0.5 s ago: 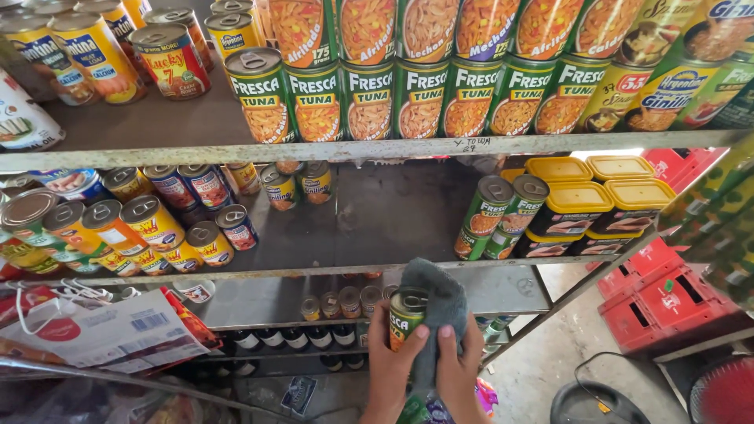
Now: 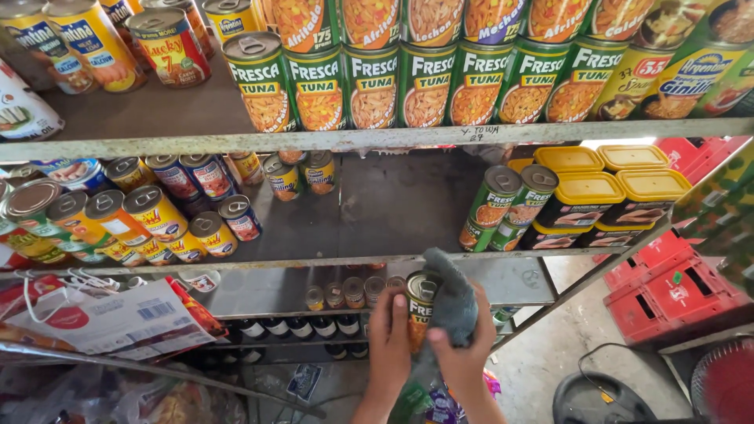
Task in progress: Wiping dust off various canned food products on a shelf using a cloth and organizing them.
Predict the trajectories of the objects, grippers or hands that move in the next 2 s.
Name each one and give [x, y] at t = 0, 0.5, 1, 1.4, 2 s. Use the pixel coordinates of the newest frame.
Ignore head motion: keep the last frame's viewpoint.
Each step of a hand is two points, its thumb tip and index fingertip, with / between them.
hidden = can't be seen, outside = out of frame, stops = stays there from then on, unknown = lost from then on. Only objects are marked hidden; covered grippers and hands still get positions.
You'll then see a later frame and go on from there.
gray cleaning cloth: [452, 302] [448, 286] [451, 292] [454, 280] [462, 277]
left hand: [400, 296]/[411, 291] [440, 311]/[416, 281] [407, 294]/[411, 274] [417, 290]/[425, 283] [420, 294]/[428, 281]
right hand: [428, 320]/[459, 279] [446, 297]/[460, 275] [436, 308]/[457, 277] [449, 296]/[460, 274] [460, 296]/[465, 276]

